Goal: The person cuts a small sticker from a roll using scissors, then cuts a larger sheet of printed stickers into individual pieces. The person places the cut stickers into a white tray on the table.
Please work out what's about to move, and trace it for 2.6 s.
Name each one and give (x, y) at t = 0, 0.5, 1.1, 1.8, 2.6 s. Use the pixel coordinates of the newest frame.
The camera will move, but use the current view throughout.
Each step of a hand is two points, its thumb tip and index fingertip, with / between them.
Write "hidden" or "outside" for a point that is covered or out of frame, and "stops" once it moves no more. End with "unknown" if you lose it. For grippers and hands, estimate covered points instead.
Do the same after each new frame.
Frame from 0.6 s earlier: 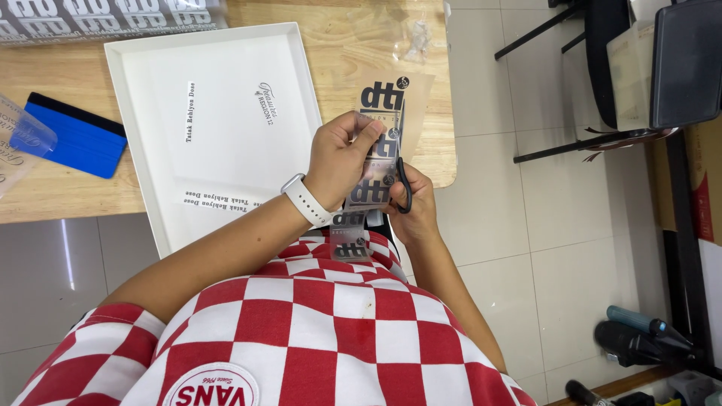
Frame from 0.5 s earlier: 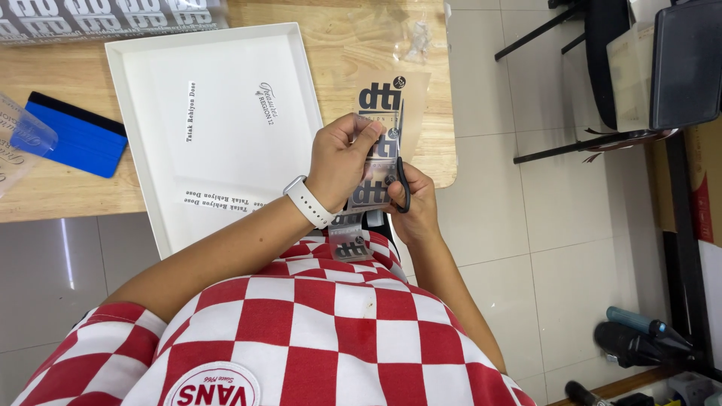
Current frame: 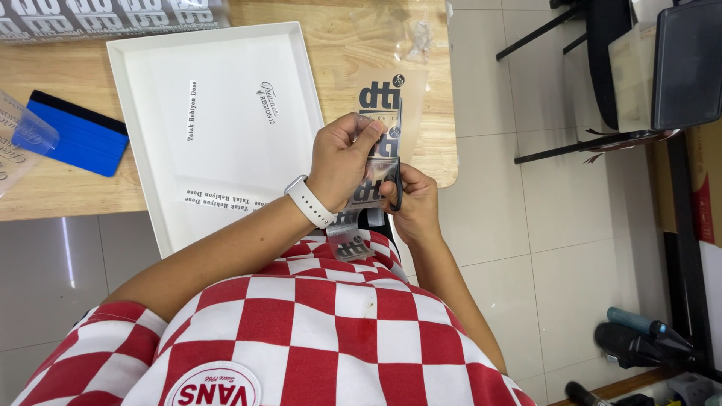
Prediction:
black-handled scissors: (397, 167) (410, 157) (404, 164) (405, 155) (404, 156)
left hand: (376, 124)/(383, 132) (382, 136)/(387, 146) (384, 104)/(385, 109) (379, 121)/(377, 126) (378, 116)/(379, 124)
right hand: (379, 180)/(381, 173) (398, 168)/(387, 164) (395, 186)/(390, 182) (402, 170)/(378, 157) (392, 174)/(382, 162)

